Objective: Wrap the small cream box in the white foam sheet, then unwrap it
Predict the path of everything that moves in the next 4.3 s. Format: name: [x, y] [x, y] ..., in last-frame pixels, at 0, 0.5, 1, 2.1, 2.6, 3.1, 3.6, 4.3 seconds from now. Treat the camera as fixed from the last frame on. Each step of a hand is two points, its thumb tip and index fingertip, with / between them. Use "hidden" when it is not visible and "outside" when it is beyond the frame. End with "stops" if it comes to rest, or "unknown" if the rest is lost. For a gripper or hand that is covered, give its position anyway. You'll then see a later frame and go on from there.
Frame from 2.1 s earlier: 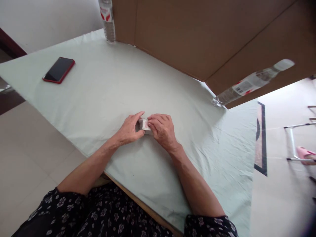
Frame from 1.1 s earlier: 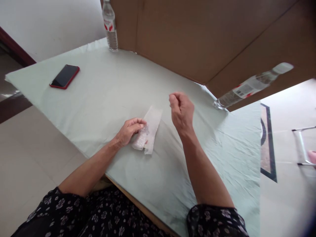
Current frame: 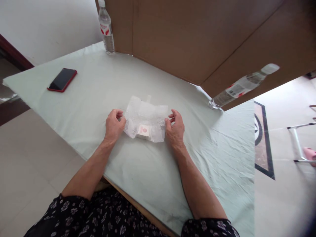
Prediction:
small cream box: [144, 131] [144, 131] [143, 132] [188, 131] [187, 132] [144, 131] stops
white foam sheet: [146, 120] [144, 123] [143, 132] [144, 130] [144, 130] [144, 130] [144, 130] [143, 124]
left hand: [123, 117]/[123, 114] [132, 119]/[137, 117] [136, 138]/[142, 120] [141, 146]/[140, 124] [139, 148]/[139, 122] [137, 148]/[136, 119] [125, 148]/[132, 132] [134, 137]/[136, 138]
right hand: [167, 119]/[170, 110] [149, 137]/[145, 131] [144, 139]/[144, 125] [143, 152]/[148, 133] [182, 133]/[188, 124] [141, 136]/[140, 123] [142, 136]/[140, 124] [147, 142]/[147, 140]

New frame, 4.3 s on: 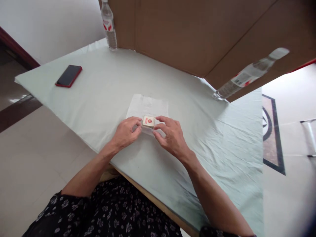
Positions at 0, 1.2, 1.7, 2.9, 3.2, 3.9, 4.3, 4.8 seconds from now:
white foam sheet: [148, 115] [148, 112] [148, 115] [148, 114] [148, 115] [154, 115] [156, 114] [156, 117]
left hand: [139, 128]/[141, 129] [144, 119]/[141, 123] [145, 120]/[142, 123] [130, 122]/[124, 118] [137, 121]/[132, 123] [145, 119]/[141, 120] [146, 125]/[148, 125] [146, 124]/[150, 124]
right hand: [153, 132]/[152, 131] [151, 120]/[154, 122] [158, 119]/[157, 117] [144, 126]/[143, 123] [143, 125]/[142, 124] [145, 128]/[142, 115] [157, 126]/[145, 115] [165, 127]/[168, 123]

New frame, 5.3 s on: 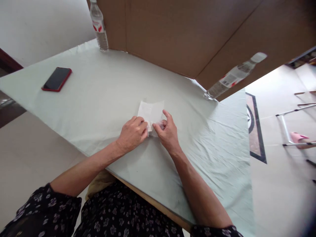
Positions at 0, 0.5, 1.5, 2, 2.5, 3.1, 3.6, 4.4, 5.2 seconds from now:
small cream box: [148, 127] hidden hidden hidden [146, 128] [145, 133] [146, 129] [144, 128] [142, 124]
white foam sheet: [151, 117] [145, 112] [145, 116] [147, 117] [147, 123] [145, 132] [145, 125] [143, 123] [142, 122]
left hand: [145, 127]/[146, 128] [142, 129]/[146, 116] [144, 126]/[150, 122] [143, 127]/[149, 123] [142, 126]/[139, 113] [134, 132]/[140, 126] [143, 131]/[142, 113] [143, 126]/[142, 111] [142, 120]/[140, 110]
right hand: [154, 124]/[162, 111] [149, 128]/[145, 115] [143, 114]/[147, 115] [143, 112]/[145, 112] [143, 121]/[143, 124] [147, 134]/[140, 126] [147, 120]/[146, 125] [147, 115]/[145, 120] [144, 115]/[144, 118]

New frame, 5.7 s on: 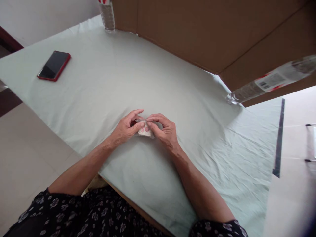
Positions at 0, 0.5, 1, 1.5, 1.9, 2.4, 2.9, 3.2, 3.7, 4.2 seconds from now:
small cream box: [145, 130] [143, 129] [144, 127] [144, 127] [146, 130] [143, 129] [146, 134] [145, 138] [137, 146] [148, 140]
white foam sheet: [145, 128] [144, 127] [144, 127] [144, 127] [146, 129] [144, 129] [147, 129] [149, 129] [148, 132] [157, 124]
left hand: [145, 123]/[145, 111] [143, 121]/[144, 112] [138, 117]/[139, 110] [137, 123]/[136, 107] [142, 136]/[145, 110] [143, 133]/[143, 112] [145, 136]/[148, 110] [145, 136]/[146, 116] [144, 127]/[148, 118] [143, 125]/[139, 113]
right hand: [148, 122]/[145, 123] [145, 135]/[143, 127] [154, 130]/[160, 115] [145, 135]/[154, 112] [145, 135]/[147, 117] [149, 131]/[148, 126] [155, 116]/[153, 119] [161, 100]/[159, 104] [157, 112]/[161, 116] [172, 119]/[172, 123]

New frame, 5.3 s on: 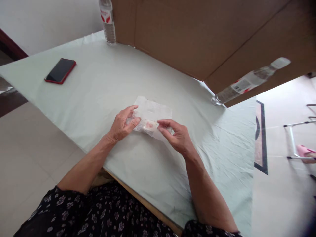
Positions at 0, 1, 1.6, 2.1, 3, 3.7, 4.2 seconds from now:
small cream box: [150, 126] [191, 129] [191, 129] [192, 129] [147, 125] [149, 128] [149, 128]
white foam sheet: [152, 119] [147, 125] [147, 125] [147, 125] [147, 125] [147, 125] [149, 116]
left hand: [139, 118]/[138, 107] [147, 140]/[145, 117] [141, 142]/[142, 116] [138, 134]/[140, 115] [138, 134]/[141, 115] [134, 146]/[137, 126] [143, 127]/[143, 128]
right hand: [159, 128]/[155, 124] [187, 131]/[195, 122] [146, 144]/[150, 127] [186, 133]/[195, 122] [147, 131]/[146, 117] [150, 153]/[150, 135] [157, 129]/[155, 131]

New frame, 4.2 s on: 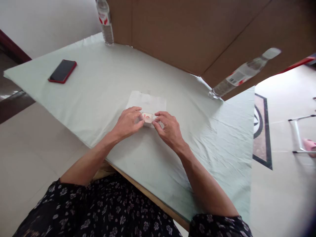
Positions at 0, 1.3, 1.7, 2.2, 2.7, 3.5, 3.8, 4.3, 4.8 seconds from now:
white foam sheet: [147, 110] [146, 110] [147, 110] [144, 111] [147, 110] [154, 110] [154, 114] [153, 113] [150, 110]
left hand: [141, 121]/[142, 121] [145, 118]/[143, 120] [142, 115]/[141, 115] [127, 118]/[122, 111] [135, 119]/[130, 120] [141, 123]/[145, 125] [145, 122]/[147, 122] [147, 125]/[148, 123] [148, 125]/[150, 124]
right hand: [155, 122]/[153, 124] [153, 117]/[152, 117] [145, 124]/[141, 121] [141, 124]/[141, 122] [142, 123]/[140, 123] [147, 126]/[143, 113] [165, 129]/[168, 124] [156, 120]/[165, 109] [153, 118]/[160, 106]

